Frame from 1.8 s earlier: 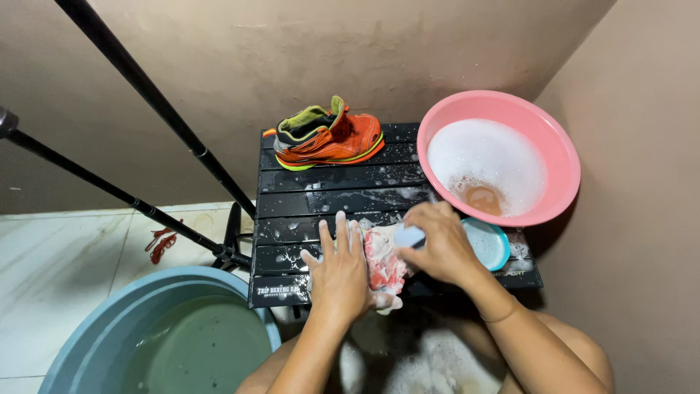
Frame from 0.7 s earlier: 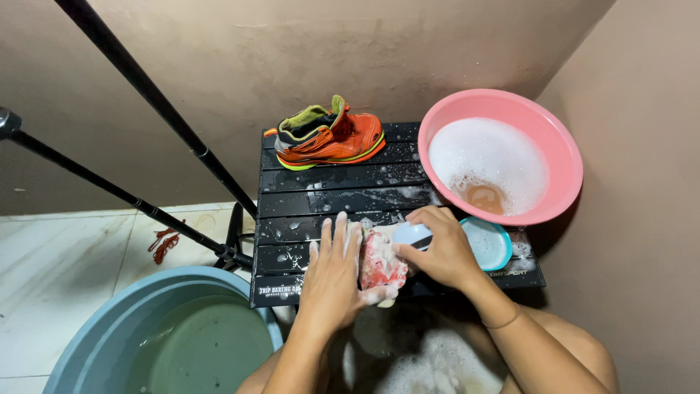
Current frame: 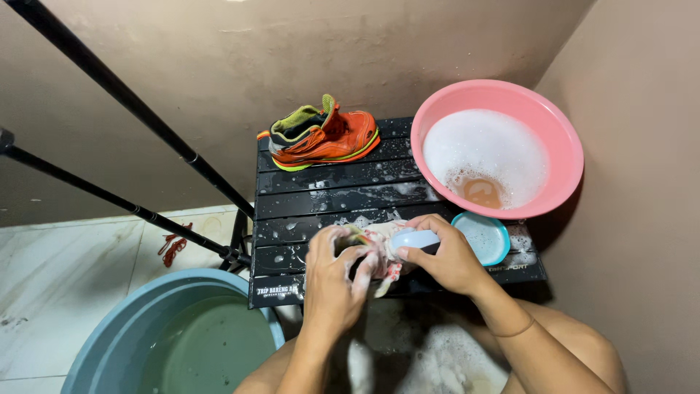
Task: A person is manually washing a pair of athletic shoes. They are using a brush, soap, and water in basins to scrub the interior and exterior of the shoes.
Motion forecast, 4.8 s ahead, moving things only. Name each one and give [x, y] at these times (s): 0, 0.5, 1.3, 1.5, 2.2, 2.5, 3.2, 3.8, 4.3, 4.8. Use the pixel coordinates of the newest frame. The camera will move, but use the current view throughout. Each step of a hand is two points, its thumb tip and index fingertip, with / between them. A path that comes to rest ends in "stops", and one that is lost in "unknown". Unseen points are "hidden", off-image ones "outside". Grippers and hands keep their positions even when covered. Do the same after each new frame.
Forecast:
pale blue scrub brush: [413, 241] [424, 230] [389, 242] [383, 246] [384, 265] [376, 288] [389, 246] [370, 286] [371, 284] [399, 224]
left hand: [372, 259]/[370, 250] [378, 273]/[383, 235] [363, 267]/[341, 252] [380, 287]/[354, 245] [359, 267]/[353, 248] [356, 261]/[353, 248] [359, 259]/[356, 251] [351, 259]/[350, 257] [351, 257]/[353, 251] [354, 258]/[355, 252]
right hand: [400, 252]/[414, 242] [419, 230]/[418, 222] [374, 249]/[401, 245] [368, 256]/[393, 252] [375, 276]/[398, 257] [360, 313]/[382, 287] [375, 262]/[396, 245] [355, 314]/[371, 281] [362, 311]/[373, 284] [384, 240]/[402, 222]

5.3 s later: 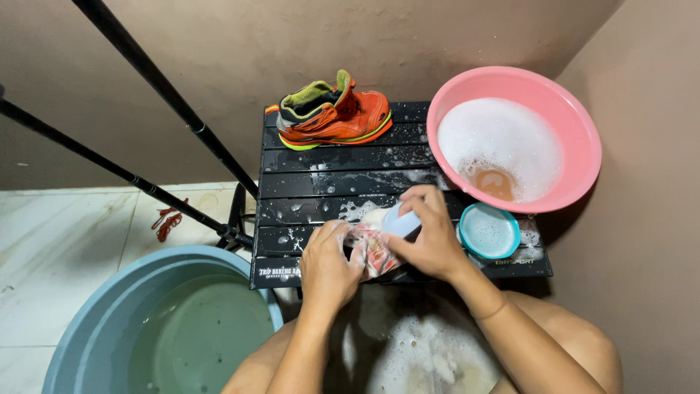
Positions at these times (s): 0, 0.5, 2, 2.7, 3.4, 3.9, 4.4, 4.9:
pale blue scrub brush: [401, 221] [404, 233] [384, 214] [383, 213] [373, 232] [427, 206] [452, 202] [494, 164]
left hand: [360, 246]/[356, 237] [358, 245]/[354, 230] [376, 271]/[346, 215] [376, 269]/[345, 212] [374, 273]/[347, 215] [384, 284]/[355, 235] [411, 254]/[409, 236] [402, 244]/[398, 222]
right hand: [385, 239]/[406, 221] [387, 250]/[412, 236] [369, 229]/[389, 206] [372, 228]/[391, 204] [364, 248]/[378, 223] [412, 215]/[429, 197] [430, 209]/[460, 198] [481, 174]/[501, 160]

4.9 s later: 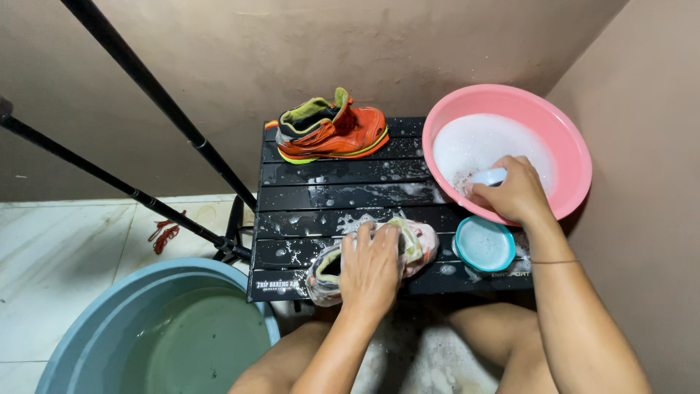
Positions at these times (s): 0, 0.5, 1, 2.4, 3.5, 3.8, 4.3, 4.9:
pale blue scrub brush: [488, 178] [405, 241] [407, 233] [402, 251] [396, 243] [401, 238] [383, 239] [396, 218]
soapy orange athletic shoe: [372, 260] [368, 263] [365, 263] [363, 234] stops
left hand: [398, 257]/[395, 235] [392, 260]/[378, 238] [375, 266]/[375, 251] [382, 269]/[349, 232] [370, 258]/[371, 236] [376, 264]/[372, 217] [373, 261]/[376, 212] [383, 279]/[377, 212]
right hand: [475, 188]/[494, 174] [396, 259]/[403, 235] [398, 249]/[409, 225] [392, 272]/[401, 247] [386, 264]/[398, 240] [387, 257]/[403, 234] [373, 257]/[383, 233] [385, 234]/[400, 212]

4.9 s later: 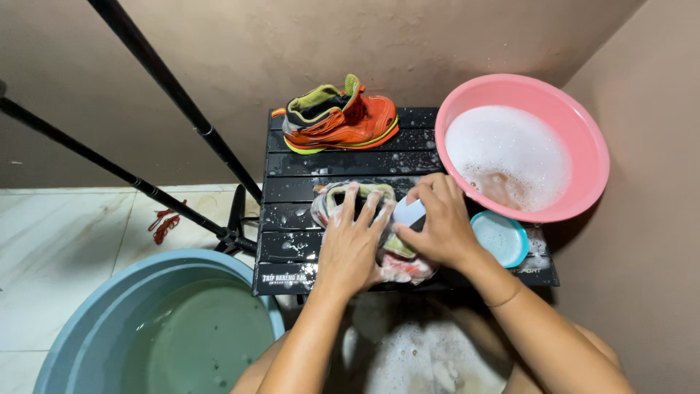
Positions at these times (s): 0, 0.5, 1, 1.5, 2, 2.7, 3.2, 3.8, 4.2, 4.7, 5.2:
pale blue scrub brush: [409, 212] [402, 226] [399, 231] [396, 251] [400, 258] [411, 245] [412, 254] [412, 222] [397, 252] [402, 266] [412, 253]
left hand: [395, 274]/[390, 206] [390, 272]/[385, 199] [389, 274]/[387, 199] [388, 278]/[388, 200] [392, 274]/[393, 206] [394, 270]/[394, 206] [393, 273]/[394, 206] [393, 270]/[392, 205] [391, 272]/[387, 201] [380, 264]/[388, 198] [390, 272]/[389, 200]
right hand: [397, 228]/[413, 206] [390, 241]/[406, 218] [388, 249]/[402, 225] [387, 270]/[394, 245] [389, 281]/[400, 252] [400, 264]/[413, 236] [402, 277]/[414, 249] [400, 239]/[415, 218] [385, 273]/[396, 250] [397, 289]/[402, 261] [405, 275]/[416, 249]

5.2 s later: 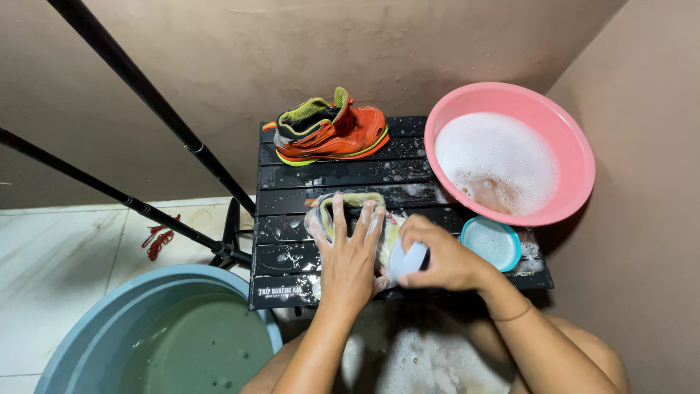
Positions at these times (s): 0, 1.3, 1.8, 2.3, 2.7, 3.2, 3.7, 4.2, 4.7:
pale blue scrub brush: [406, 259] [421, 225] [407, 218] [406, 224] [397, 229] [414, 239] [420, 229] [421, 225] [414, 223]
right hand: [399, 281]/[409, 255] [410, 241]/[427, 223] [392, 231]/[412, 216] [394, 239]/[412, 221] [388, 243]/[401, 222] [406, 257]/[421, 238] [409, 247]/[424, 229] [411, 240]/[426, 224] [401, 239]/[421, 221]

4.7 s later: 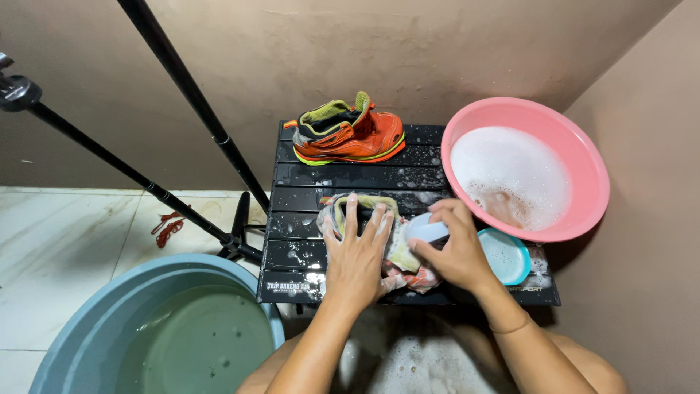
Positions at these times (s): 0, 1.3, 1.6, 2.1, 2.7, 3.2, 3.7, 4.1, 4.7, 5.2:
pale blue scrub brush: [425, 230] [423, 243] [414, 267] [411, 268] [422, 217] [426, 226] [438, 232] [467, 210] [394, 261] [405, 250]
left hand: [393, 280]/[389, 213] [396, 282]/[391, 213] [391, 284]/[392, 213] [389, 283]/[393, 214] [395, 277]/[392, 213] [396, 279]/[390, 212] [395, 277]/[391, 213] [388, 250]/[381, 254] [376, 237]/[377, 232] [371, 257]/[381, 233]
right hand: [412, 244]/[432, 228] [412, 259]/[430, 242] [404, 288]/[421, 266] [399, 287]/[415, 266] [407, 228]/[428, 217] [414, 240]/[434, 227] [424, 247]/[445, 234] [472, 209]/[481, 211] [380, 287]/[402, 265] [392, 273]/[416, 254]

